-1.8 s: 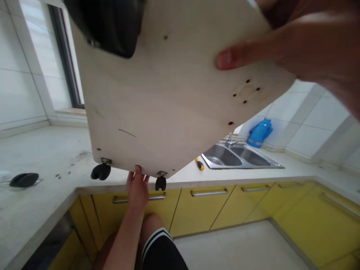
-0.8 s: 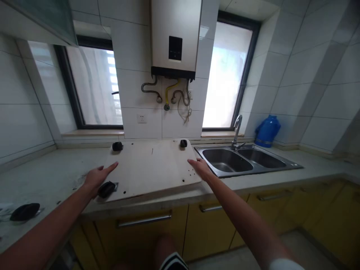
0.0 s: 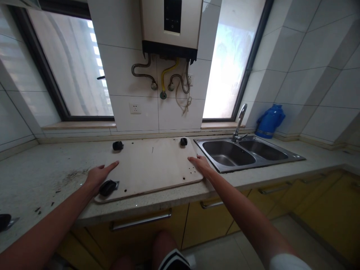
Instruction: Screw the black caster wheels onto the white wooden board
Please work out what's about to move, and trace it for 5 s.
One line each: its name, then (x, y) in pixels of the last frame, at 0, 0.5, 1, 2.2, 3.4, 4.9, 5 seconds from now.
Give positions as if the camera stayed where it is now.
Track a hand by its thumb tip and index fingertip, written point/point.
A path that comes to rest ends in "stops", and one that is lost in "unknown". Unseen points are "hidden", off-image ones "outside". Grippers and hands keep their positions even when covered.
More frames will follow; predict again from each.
yellow and black screwdriver: hidden hidden hidden (119, 157) (115, 161) (118, 164) (118, 164)
right hand: (188, 158)/(190, 160) (187, 159)/(191, 161) (191, 156)/(194, 156) (109, 146)/(116, 147) (105, 152)/(97, 147) (106, 155)/(104, 154) (105, 156)/(105, 155)

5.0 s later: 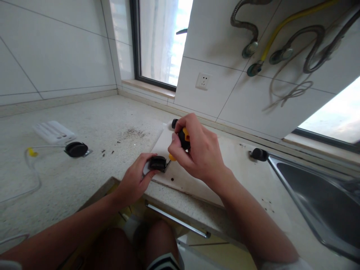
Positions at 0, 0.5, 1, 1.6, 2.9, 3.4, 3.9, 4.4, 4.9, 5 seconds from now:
yellow and black screwdriver: (177, 149) (176, 152) (176, 149) (178, 149) (143, 148) (142, 155) (148, 150) (148, 147) (150, 145) (151, 144)
left hand: (156, 167)/(156, 157) (155, 166)/(159, 154) (155, 166)/(159, 154) (155, 166)/(159, 154) (167, 171)/(165, 159) unknown
right hand: (174, 137)/(174, 134) (170, 154)/(171, 146) (176, 143)/(173, 130) (176, 143)/(180, 128) (135, 144)/(134, 142) (123, 146)/(139, 152) (139, 142)/(145, 140) (143, 138)/(140, 132) (148, 139)/(140, 122) (149, 139)/(144, 124)

